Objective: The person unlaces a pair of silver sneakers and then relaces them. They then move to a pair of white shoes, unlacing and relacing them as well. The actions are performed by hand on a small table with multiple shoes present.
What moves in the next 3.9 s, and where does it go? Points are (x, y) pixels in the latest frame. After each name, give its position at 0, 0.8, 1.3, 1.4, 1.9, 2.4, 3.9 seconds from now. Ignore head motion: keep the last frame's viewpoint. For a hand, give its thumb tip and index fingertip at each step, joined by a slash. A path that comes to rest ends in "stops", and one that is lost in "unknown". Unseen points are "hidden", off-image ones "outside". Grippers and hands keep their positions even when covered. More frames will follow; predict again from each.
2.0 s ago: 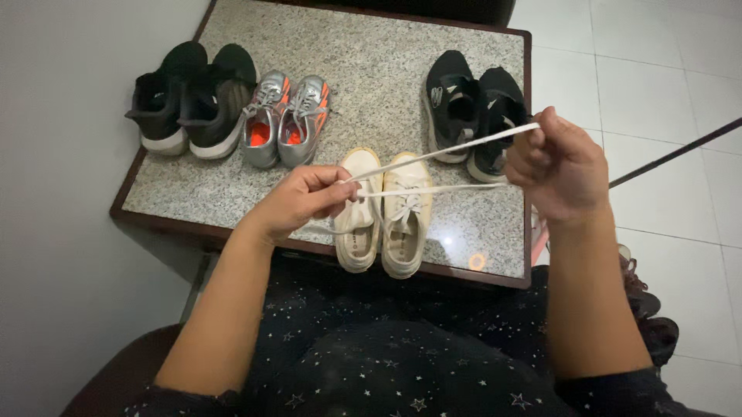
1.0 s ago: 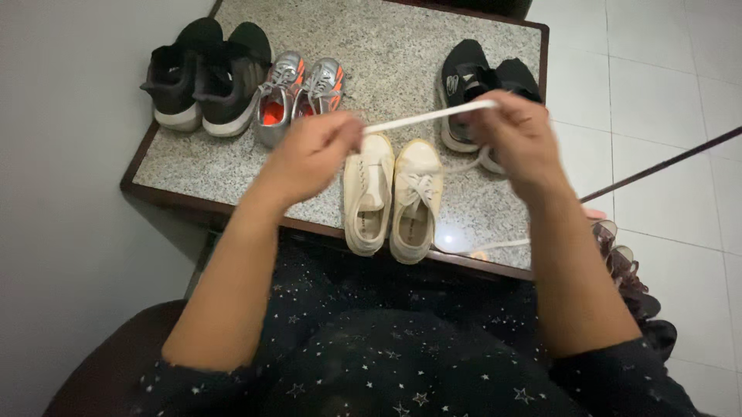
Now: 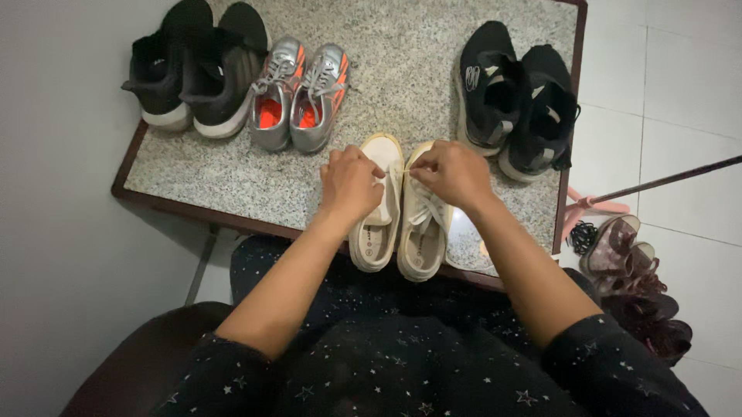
white shoelace: (408, 173) (401, 174) (400, 172) (400, 172) (399, 174) (395, 174) (366, 169)
left hand: (379, 186)/(379, 179) (386, 181)/(384, 178) (388, 182)/(385, 178) (387, 181)/(385, 178) (386, 178)/(384, 175) (386, 180)/(384, 177) (355, 178)/(358, 171)
right hand: (413, 174)/(417, 169) (406, 175)/(409, 173) (405, 176)/(408, 173) (406, 176)/(409, 174) (406, 177)/(408, 175) (398, 178)/(400, 175) (380, 171)/(376, 166)

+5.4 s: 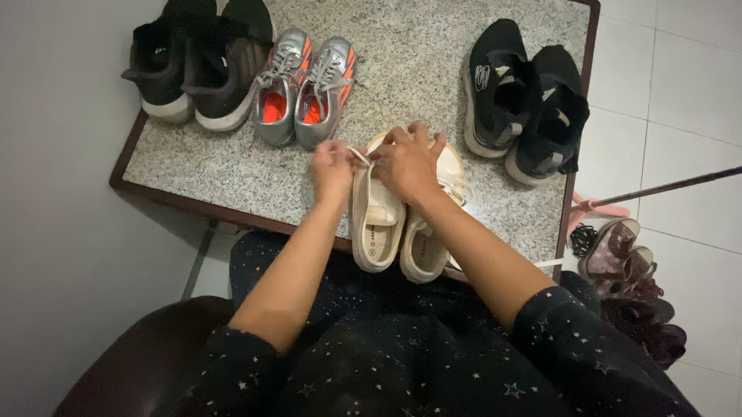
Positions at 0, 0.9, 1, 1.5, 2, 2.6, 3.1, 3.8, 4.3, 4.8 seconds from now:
white shoelace: (362, 159) (354, 172) (355, 172) (397, 191) (479, 131) (439, 154) (347, 172) (516, 4) (485, 71) (484, 54)
white canvas shoe, unlaced: (379, 206) (384, 213) (384, 213) (384, 213) (384, 213) (384, 213) (385, 210) (432, 409) stops
left hand: (343, 144)/(347, 144) (314, 70)/(318, 31) (325, 78)/(340, 46) (397, 122)/(417, 120) (466, 31)/(480, 19) (429, 14)/(444, 5) outside outside outside outside
right hand: (377, 169)/(373, 161) (417, 179)/(416, 168) (416, 180)/(417, 172) (424, 154)/(424, 165) (585, 8)/(533, 90) (438, 85)/(448, 97) (371, 196)/(382, 177) outside outside outside

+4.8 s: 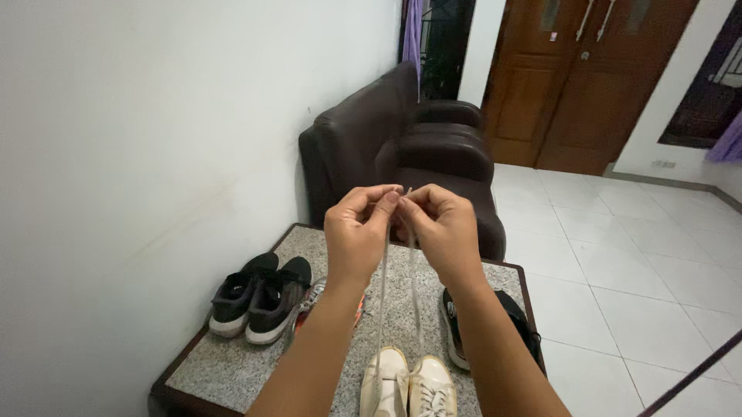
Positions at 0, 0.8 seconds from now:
white shoelace: (400, 272) (369, 301)
right hand: (400, 199)/(398, 206) (372, 330)/(374, 332)

